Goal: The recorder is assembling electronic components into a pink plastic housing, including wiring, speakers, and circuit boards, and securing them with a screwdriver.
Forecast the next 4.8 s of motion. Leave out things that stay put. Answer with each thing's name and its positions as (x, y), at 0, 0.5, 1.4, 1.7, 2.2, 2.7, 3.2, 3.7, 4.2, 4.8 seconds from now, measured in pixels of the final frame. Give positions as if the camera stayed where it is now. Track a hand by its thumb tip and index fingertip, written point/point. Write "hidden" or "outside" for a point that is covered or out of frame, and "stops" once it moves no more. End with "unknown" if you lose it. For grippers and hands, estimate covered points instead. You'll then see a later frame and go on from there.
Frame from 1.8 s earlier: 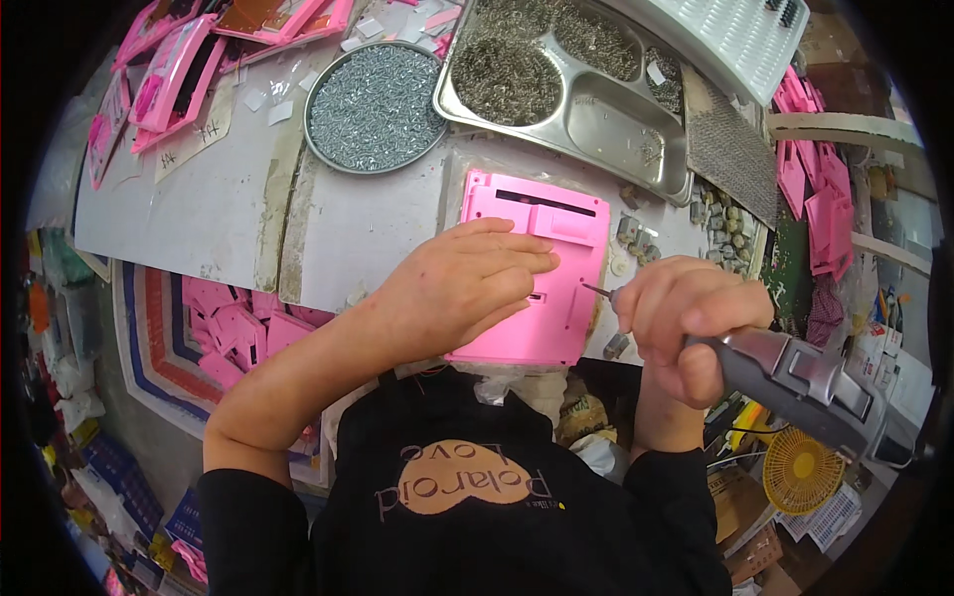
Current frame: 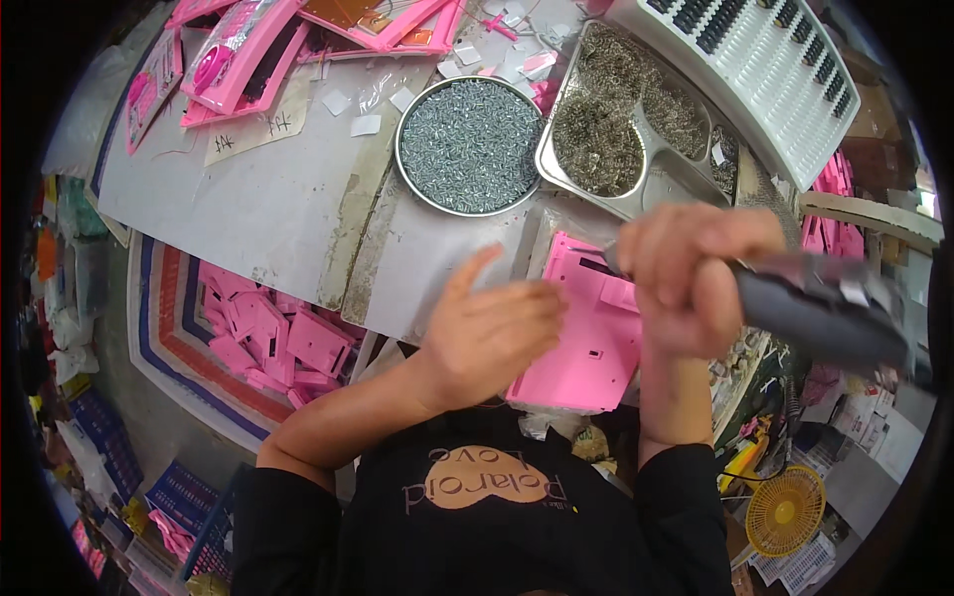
grey electric screwdriver: (790, 305) (741, 256) (772, 476) (750, 466) (669, 497) (714, 561) (672, 562) (645, 545) (807, 430) (783, 480)
left hand: (548, 329)/(546, 326) (557, 343)/(551, 343) (544, 332)/(547, 322) (520, 277)/(520, 252) (470, 137)/(454, 132) (534, 369)/(532, 362) (528, 405)/(568, 370) (516, 393)/(563, 353) (584, 374)/(619, 350) (611, 334)/(638, 290)
right hand: (712, 297)/(717, 253) (618, 233)/(638, 226) (706, 479)/(718, 392) (692, 465)/(704, 393) (542, 431)/(567, 413) (650, 538)/(671, 489) (593, 518)/(616, 483) (550, 483)/(574, 464) (742, 360)/(763, 350) (721, 428)/(735, 411)

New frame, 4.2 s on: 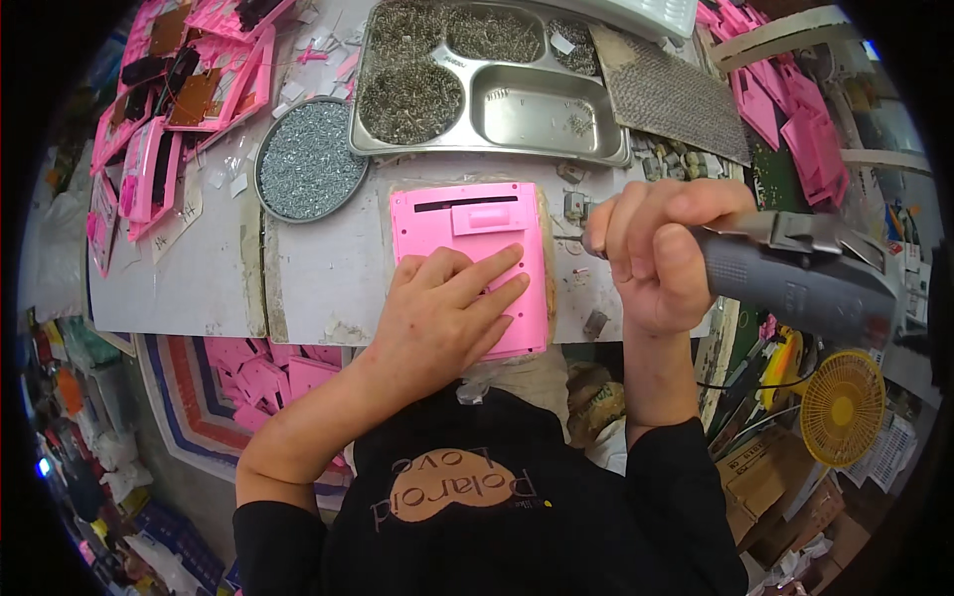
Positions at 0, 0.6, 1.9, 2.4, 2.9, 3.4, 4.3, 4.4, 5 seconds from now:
grey electric screwdriver: (768, 276) (756, 360) (771, 52) stops
open pink housing with circuit board: hidden hidden outside outside (493, 281) (471, 273) stops
left hand: (498, 320)/(522, 282) (495, 267)/(495, 210) (282, 10)/outside outside (459, 376)/(463, 338) (436, 375)/(442, 354) (404, 387)/(393, 385) (421, 416)/(413, 409) (419, 375)/(416, 362)
right hand: (629, 224)/(649, 197) (638, 323)/(658, 295) (761, 194)/(853, 172) (363, 193)/(416, 45) (542, 242)/(539, 262) (520, 255)/(553, 252) (444, 379)/(430, 347) (438, 381)/(426, 358) (667, 139)/(669, 135)

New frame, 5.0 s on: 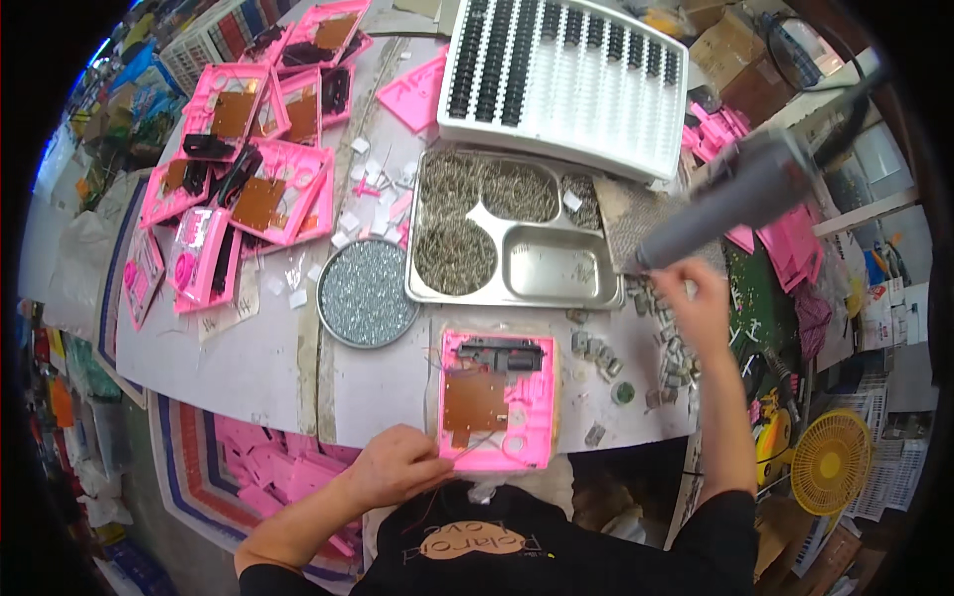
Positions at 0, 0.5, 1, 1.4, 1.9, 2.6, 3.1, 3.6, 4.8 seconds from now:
small round black speaker: hidden (546, 32) (536, 227) (510, 443) stops
thin white plastic rod: hidden hidden hidden hidden hidden (692, 304) (659, 360) (561, 316) (555, 306)
left hand: (448, 478)/(446, 468) (439, 479)/(438, 470) (439, 475)/(438, 464) (436, 472)/(439, 461) (431, 476)/(435, 465) (542, 285)/(542, 278) (561, 254)/(564, 242) (554, 336)/(549, 327) (543, 315)/(536, 304)
right hand: (649, 282)/(650, 277) (541, 34)/(545, 30) (654, 256)/(654, 239) (516, 451)/(516, 437) (523, 456)/(521, 439) (690, 318)/(693, 316) (667, 375)/(661, 366) (565, 322)/(571, 338) (565, 298)/(565, 306)

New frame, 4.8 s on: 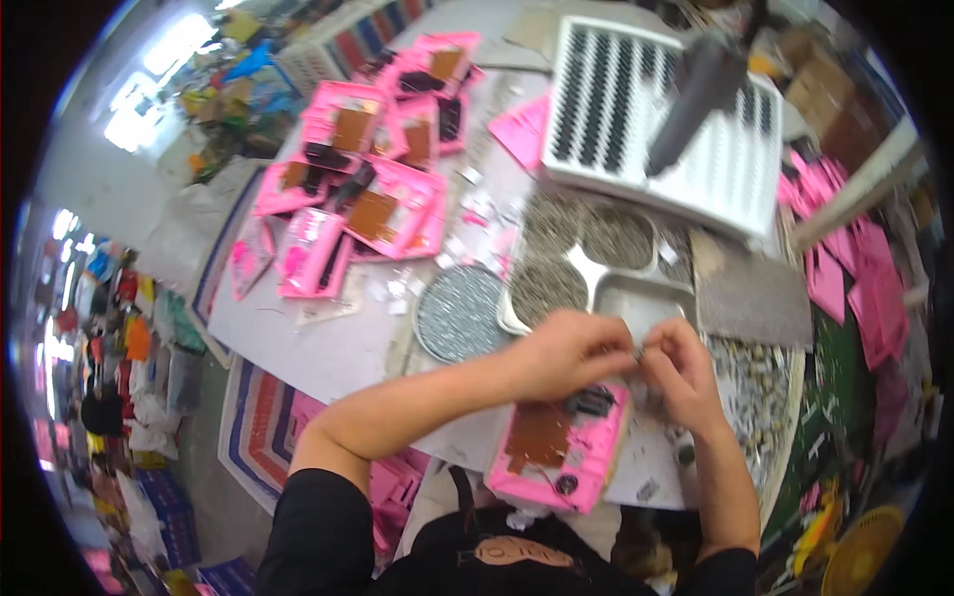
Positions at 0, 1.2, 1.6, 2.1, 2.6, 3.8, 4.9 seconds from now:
small white plastic lever: hidden hidden hidden hidden (712, 410) (647, 510) (603, 471)
left hand: (624, 364)/(620, 351) (645, 354)/(623, 353) (636, 341)/(619, 365) (609, 352)/(605, 385) (484, 412)/(504, 404) (585, 461)/(581, 453) (559, 446)/(562, 443)
right hand: (648, 350)/(648, 357) (654, 326)/(647, 356) (649, 328)/(648, 324) (635, 337)/(645, 331) (722, 426)/(722, 411) (639, 523)/(631, 497) (617, 486)/(622, 468)

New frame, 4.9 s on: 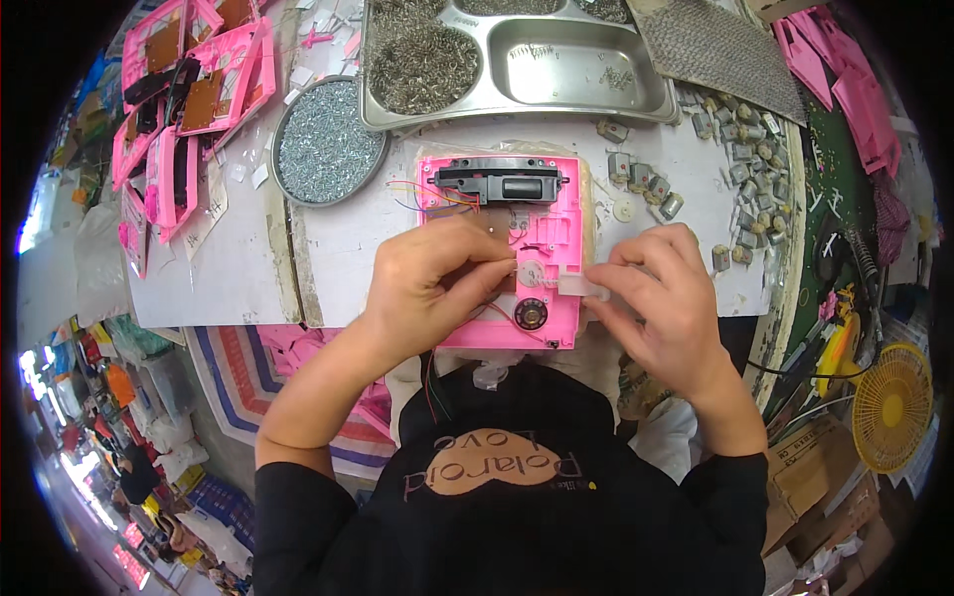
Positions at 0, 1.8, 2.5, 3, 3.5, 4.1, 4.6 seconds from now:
small white plastic lever: (578, 285) hidden hidden hidden (554, 277) stops
handful of white plastic parts: hidden hidden hidden (768, 464) (789, 409) (812, 198) (640, 180)
left hand: (502, 265)/(505, 258) (511, 286)/(517, 250) (560, 321)/(583, 305) (555, 298)/(563, 295) (590, 167)/(581, 103) (674, 181)/(674, 147) (513, 189)/(519, 157)
right hand: (602, 303)/(603, 277) (771, 449)/(768, 443) (765, 429)/(769, 422) (785, 446)/(789, 436) (873, 505)/(879, 491) (816, 194)/(818, 177) (662, 210)/(652, 187)

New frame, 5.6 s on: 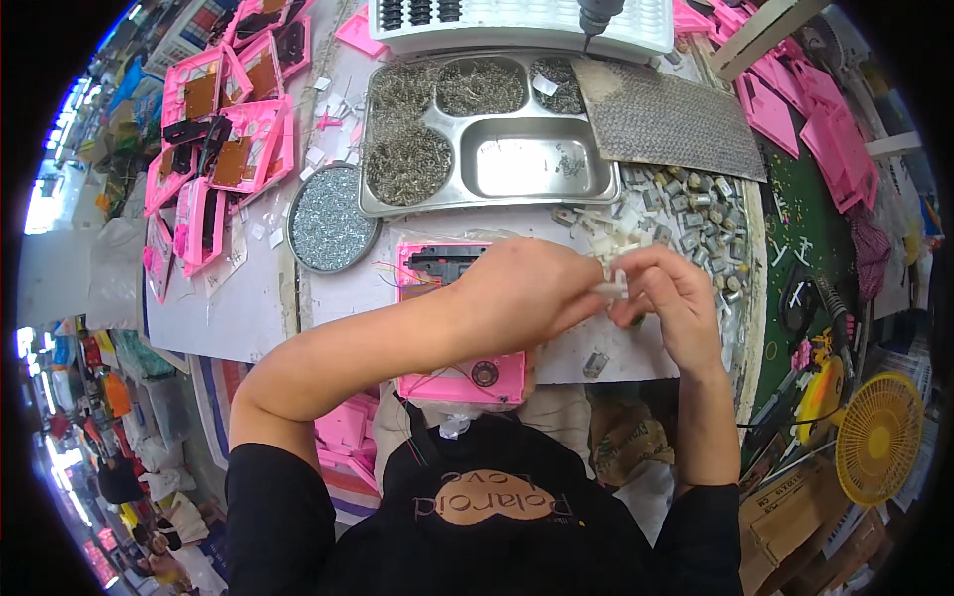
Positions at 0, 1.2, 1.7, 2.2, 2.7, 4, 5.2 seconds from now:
small white plastic lever: (614, 286) (553, 371) hidden hidden hidden hidden hidden
small silver motor: hidden hidden hidden (690, 233) (648, 323) (673, 327) (572, 372)
left hand: (591, 305)/(582, 290) (505, 361)/(525, 364) (546, 315)/(558, 302) (601, 269)/(608, 256) (624, 351)/(616, 341) (565, 180)/(560, 174) (523, 384)/(539, 373)
right hand: (628, 279)/(616, 271) (562, 389)/(569, 363) (618, 294)/(631, 272) (690, 244)/(692, 222) (650, 337)/(650, 308) (669, 342)/(672, 307) (568, 400)/(576, 343)

